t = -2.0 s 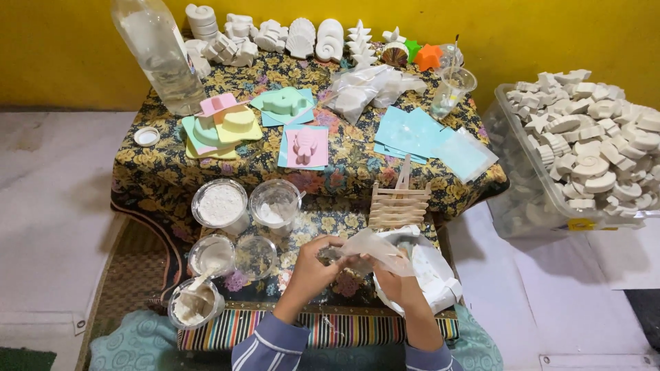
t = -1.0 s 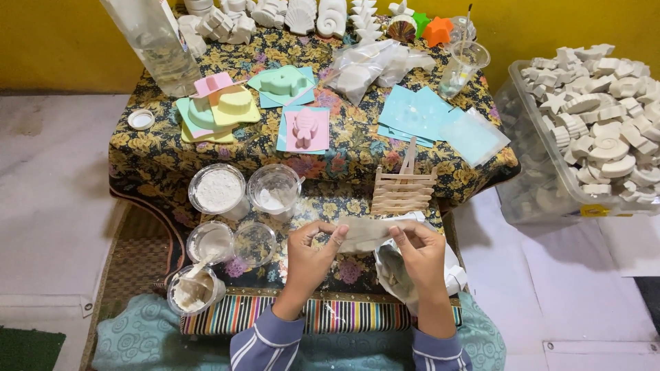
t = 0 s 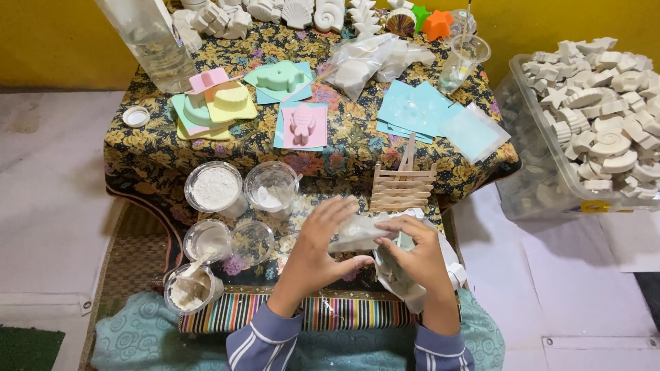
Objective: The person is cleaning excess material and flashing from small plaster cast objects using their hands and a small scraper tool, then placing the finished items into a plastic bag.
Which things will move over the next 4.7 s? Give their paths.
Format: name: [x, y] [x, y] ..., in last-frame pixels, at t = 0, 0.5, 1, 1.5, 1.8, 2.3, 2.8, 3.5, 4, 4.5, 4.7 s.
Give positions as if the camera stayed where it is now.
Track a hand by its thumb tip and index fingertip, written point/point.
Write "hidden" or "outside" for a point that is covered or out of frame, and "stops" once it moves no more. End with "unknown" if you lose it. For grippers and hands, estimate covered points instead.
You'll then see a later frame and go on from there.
clear plastic bag with plaster casts: [361, 234] [359, 238] [361, 241] [361, 240] [361, 237] [361, 53] [345, 54] [346, 53] [340, 55] stops
left hand: [368, 259]/[359, 207] [349, 231]/[347, 222] [359, 221]/[356, 207] [354, 238]/[356, 233] [349, 232]/[349, 228] [354, 238]/[357, 227] [358, 240]/[358, 233] [359, 241]/[360, 236] [359, 241]/[359, 239] [351, 233]/[353, 228] [339, 226]/[342, 222]
right hand: [377, 240]/[375, 226] [373, 239]/[372, 232] [366, 248]/[365, 245] [364, 240]/[361, 225] [373, 238]/[368, 238] [405, 28]/[401, 44] [374, 42]/[373, 47] [378, 26]/[387, 9] [344, 55]/[352, 33] [383, 122]/[388, 99] [320, 167]/[315, 120]

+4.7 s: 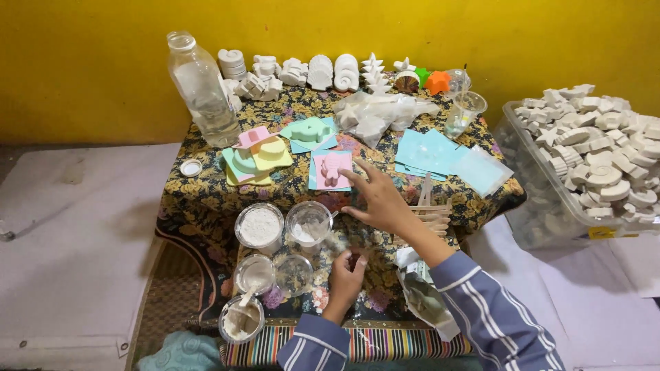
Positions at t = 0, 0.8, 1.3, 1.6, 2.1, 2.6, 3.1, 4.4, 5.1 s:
pink silicone animal mold: [332, 170] [326, 173] [345, 212] [356, 236] [375, 276] [347, 275] [364, 279] [368, 267] [360, 266]
blue square sheet: [312, 175] [311, 179] [368, 166] [385, 197] [381, 250] [363, 252] [370, 255] [384, 253] [381, 249]
right hand: [344, 208]/[340, 169] [324, 193]/[325, 188] [388, 174]/[388, 177] [410, 207]/[401, 205] [399, 263]/[398, 251] [398, 267]/[397, 266] [373, 288]/[370, 260] [398, 269]/[398, 270] [369, 278]/[369, 257]

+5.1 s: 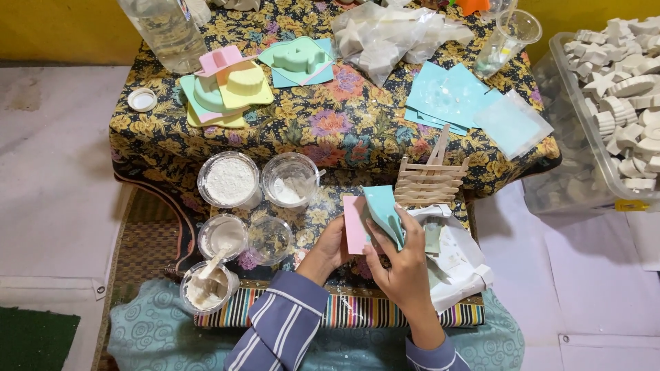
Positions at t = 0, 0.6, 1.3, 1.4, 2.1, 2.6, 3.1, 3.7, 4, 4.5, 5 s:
pink silicone animal mold: [357, 225] [357, 231] [343, 113] [342, 111] [338, 115] stops
blue square sheet: [384, 214] [369, 219] [315, 125] stops
green silicone dolphin mold: [296, 56] [296, 56] [296, 56] [296, 56] [291, 50] [301, 54] [303, 41] [386, 206] [406, 195] [392, 220] [377, 226]
blue square sheet: [303, 76] [303, 76] [303, 76] [303, 76] [303, 76] [303, 76] [316, 74] [357, 204] [388, 219] [374, 215] [312, 220]
left hand: [357, 213]/[368, 212] [356, 212]/[367, 213] [365, 213]/[380, 207] [384, 236]/[387, 222] [376, 228]/[376, 224] [376, 234]/[377, 225] [373, 238]/[374, 233] [366, 236]/[381, 236] [376, 262]/[389, 215] [360, 237]/[379, 240] [297, 252]/[310, 246]
right hand: [365, 246]/[368, 222] [367, 252]/[393, 221] [357, 92]/[362, 99] [356, 94]/[356, 106] [312, 83]/[304, 54] [304, 77]/[312, 36] [312, 58]/[322, 31] [390, 220]/[413, 185] [393, 242]/[390, 216] [411, 226]/[390, 209] [398, 230]/[382, 222]

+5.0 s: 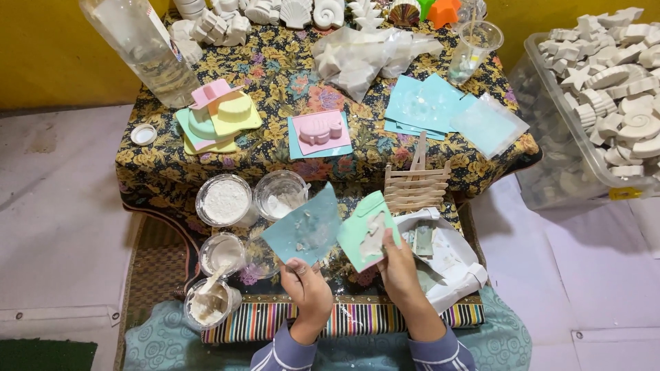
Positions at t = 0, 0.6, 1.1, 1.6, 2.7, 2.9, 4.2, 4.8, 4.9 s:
green silicone dolphin mold: [368, 231] [353, 271] [359, 254] [365, 238] [357, 230] [368, 222] [368, 229] stops
blue square sheet: [304, 229] [331, 230] [364, 228] [439, 83] [423, 105] stops
left hand: [293, 260]/[305, 254] [319, 243]/[322, 237] [349, 233]/[353, 233] [352, 247]/[354, 233] [339, 220]/[343, 229] [350, 212]/[352, 224] [359, 212]/[356, 234] [359, 210]/[362, 228] [360, 209]/[362, 230]
right hand: [390, 233]/[376, 227] [360, 257]/[367, 215] [387, 240]/[382, 222] [462, 86]/[471, 68] [400, 232]/[417, 203] [398, 233]/[396, 217] [394, 225]/[392, 239] stops

